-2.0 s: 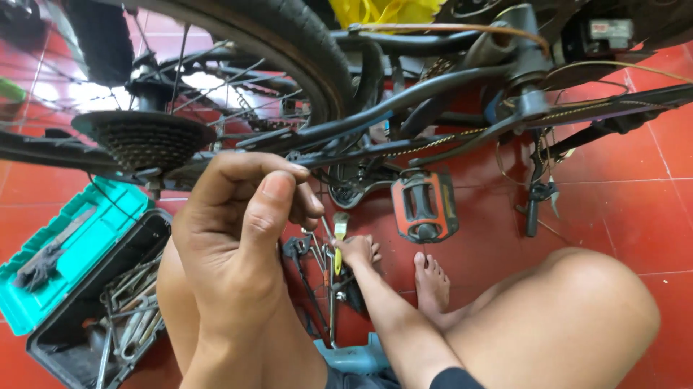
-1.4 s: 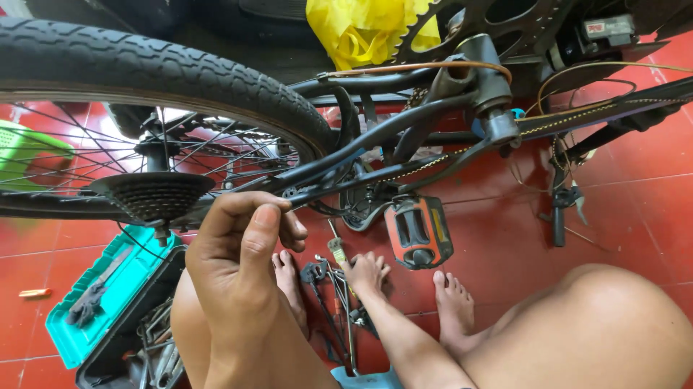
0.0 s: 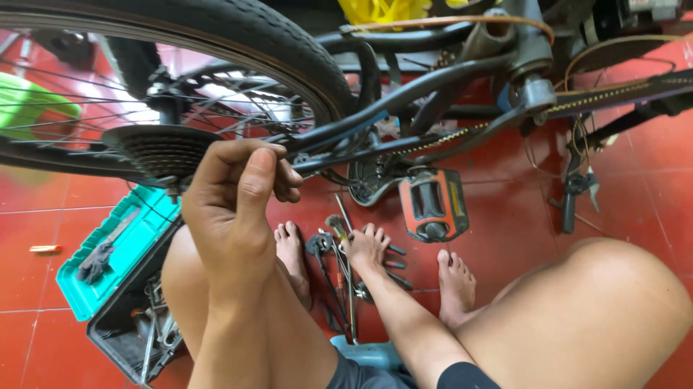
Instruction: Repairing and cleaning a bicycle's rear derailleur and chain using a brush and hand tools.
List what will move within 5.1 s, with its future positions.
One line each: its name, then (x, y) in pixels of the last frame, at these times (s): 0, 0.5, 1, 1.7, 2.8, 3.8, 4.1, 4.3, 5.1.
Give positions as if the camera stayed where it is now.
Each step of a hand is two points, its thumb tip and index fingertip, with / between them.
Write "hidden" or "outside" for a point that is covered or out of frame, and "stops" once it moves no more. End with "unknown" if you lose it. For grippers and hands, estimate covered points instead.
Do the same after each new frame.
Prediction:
yellow-handled paintbrush: (344, 240) (321, 222) (382, 99) outside (444, 35) (410, 87) (324, 134) (469, 35) (459, 14)
left hand: (263, 155)/(274, 154) (217, 203)/(233, 196) unknown
right hand: (343, 239)/(349, 240) (318, 221)/(321, 225) (412, 167)/(379, 13) (415, 25)/outside (423, 51)/(416, 45) (393, 93)/(393, 97) (329, 141)/(328, 122) (452, 38)/(475, 26) (453, 36)/(447, 15)

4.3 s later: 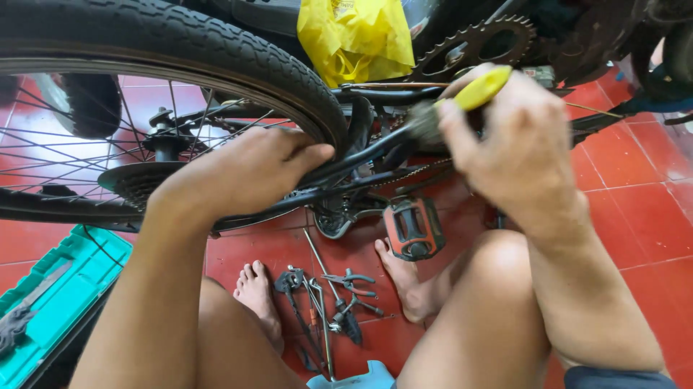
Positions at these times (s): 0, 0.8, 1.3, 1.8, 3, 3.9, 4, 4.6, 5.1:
yellow-handled paintbrush: (460, 100) (455, 92) (439, 55) (373, 116) (201, 180) (468, 60) (517, 52) (590, 52) (577, 64)
left hand: (329, 151)/(313, 170) (365, 171)/(354, 184) (340, 172)/(323, 194) (339, 116)/(337, 115) (251, 114)/(271, 120) (255, 96)/(303, 108) (276, 93)/(325, 103) (383, 76)/(424, 91) (441, 137)/(459, 77)
right hand: (444, 101)/(458, 94) (445, 100)/(442, 86) (416, 70)/(420, 57) (360, 133)/(356, 121) (206, 204)/(230, 197) (457, 70)/(453, 58) (495, 54)/(499, 44) (579, 46)/(585, 41) (559, 63)/(564, 55)

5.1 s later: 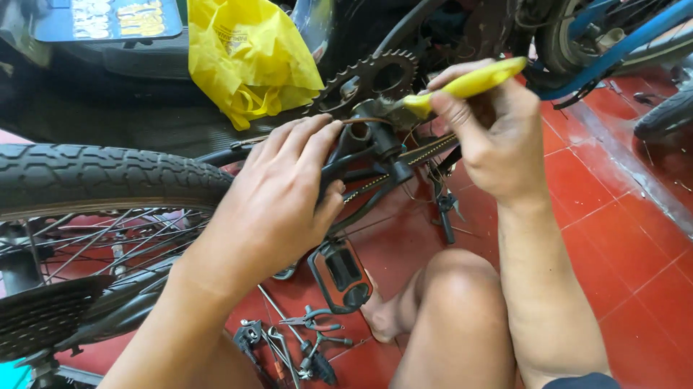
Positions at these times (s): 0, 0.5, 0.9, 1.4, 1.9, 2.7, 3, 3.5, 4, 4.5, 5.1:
yellow-handled paintbrush: (449, 92) (428, 99) (446, 82) (431, 82) (493, 65) (450, 71) (499, 54) (484, 93) (389, 137) (309, 207) (262, 257)
left hand: (338, 185)/(340, 122) (352, 168)/(344, 123) (355, 169)/(338, 139) (357, 166)/(340, 156) (353, 177)/(344, 143) (344, 206)/(334, 166) (345, 207)/(335, 166) (332, 215)/(321, 171) (282, 203)/(297, 175) (175, 187)/(207, 177) (68, 206)/(129, 192)
right hand: (433, 93)/(436, 84) (410, 106)/(410, 94) (431, 83)/(434, 69) (416, 81)/(423, 74) (492, 56)/(500, 48) (458, 59)/(461, 54) (506, 41)/(511, 39) (478, 83)/(484, 79) (372, 140)/(378, 134) (296, 216)/(302, 205) (253, 261)/(232, 254)

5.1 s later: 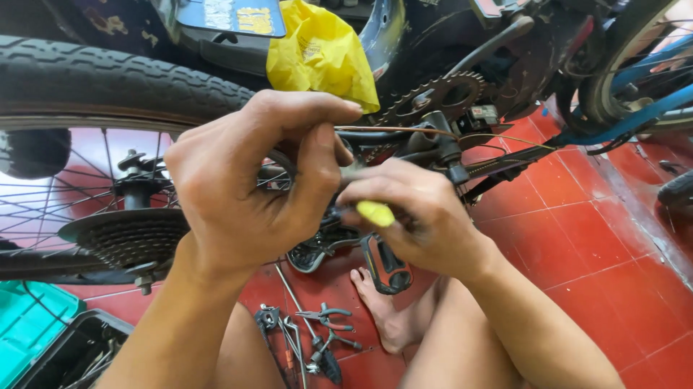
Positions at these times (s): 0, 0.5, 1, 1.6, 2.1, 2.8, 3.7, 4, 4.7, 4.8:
yellow-handled paintbrush: (368, 205) (318, 185) (227, 209) (250, 255) (269, 260) (325, 241) (295, 307) (314, 294) (349, 269) (333, 274)
left hand: (318, 116)/(350, 116) (296, 131)/(328, 126) (256, 146)/(285, 128) (170, 222)/(202, 204) outside (203, 188)/(205, 193) (311, 177)/(311, 176) (300, 182)/(304, 182) (321, 198)/(325, 193) (326, 202)/(329, 197)
right hand: (361, 207)/(344, 200) (320, 194)/(329, 202) (277, 206)/(263, 167) (234, 283)/(234, 250) (256, 268)/(261, 251) (332, 246)/(335, 239) (290, 331)/(281, 321) (302, 330)/(296, 320) (334, 295)/(328, 291) (326, 307)/(320, 307)

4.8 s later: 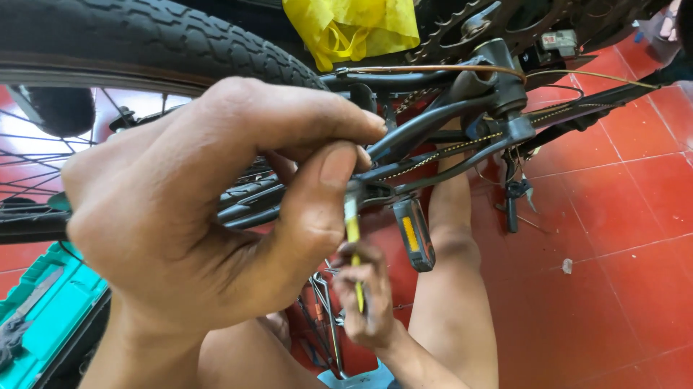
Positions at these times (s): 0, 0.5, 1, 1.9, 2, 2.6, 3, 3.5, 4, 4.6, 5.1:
yellow-handled paintbrush: (354, 246) (362, 245) (430, 187) (467, 167) (467, 162) (485, 173) (502, 177) (590, 234) (412, 207) (415, 171) (412, 151)
orange and black bicycle pedal with crank: (414, 233) (414, 233) (414, 233) (414, 233) (414, 233) (414, 233) (414, 233) (414, 233) hidden hidden (523, 194)
left hand: (323, 181)/(329, 172) (346, 174)/(355, 164) (363, 195)/(370, 186) (404, 178)/(409, 125) (404, 195)/(411, 126) (402, 198)/(407, 123) (401, 209)/(408, 128) (391, 211)/(396, 135) (386, 217)/(395, 158) (383, 224)/(391, 154) (385, 216)/(394, 150)
right hand: (346, 282)/(339, 281) (359, 274)/(349, 276) (445, 209)/(450, 205) (462, 170)/(476, 161) (479, 161)/(481, 159) (498, 182)/(500, 174) (513, 189)/(513, 177) (611, 257)/(640, 252) (409, 226)/(394, 210) (424, 230)/(407, 208) (389, 189)/(385, 177)

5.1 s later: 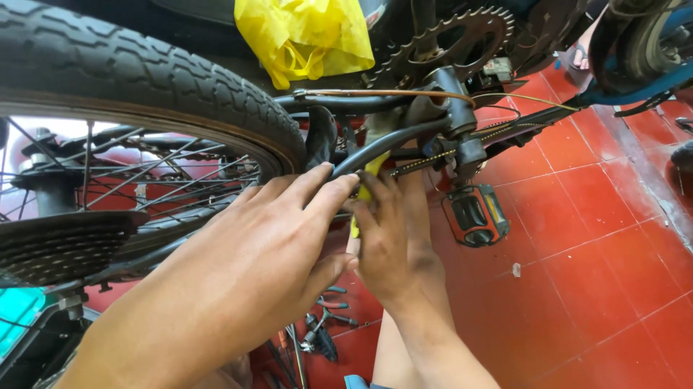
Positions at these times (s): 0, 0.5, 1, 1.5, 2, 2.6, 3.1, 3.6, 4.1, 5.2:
yellow-handled paintbrush: (370, 175) (370, 171) (371, 210) (375, 180) (367, 187) (376, 191) (407, 205) (429, 207) (422, 216) (411, 201)
left hand: (346, 248)/(352, 178) (349, 263)/(351, 180) (341, 270)/(347, 181) (342, 268)/(344, 174) (344, 270)/(343, 173) (342, 272)/(339, 174) (340, 271)/(337, 176) (337, 282)/(335, 180) (331, 280)/(332, 181) (331, 280)/(326, 184)
right hand: (349, 213)/(344, 201) (350, 202)/(347, 190) (363, 234)/(363, 225) (371, 174)/(376, 169) (353, 185)/(357, 176) (386, 190)/(382, 187) (417, 202)/(414, 201) (422, 219)/(415, 213) (427, 233)/(422, 228) (416, 208)/(416, 210)

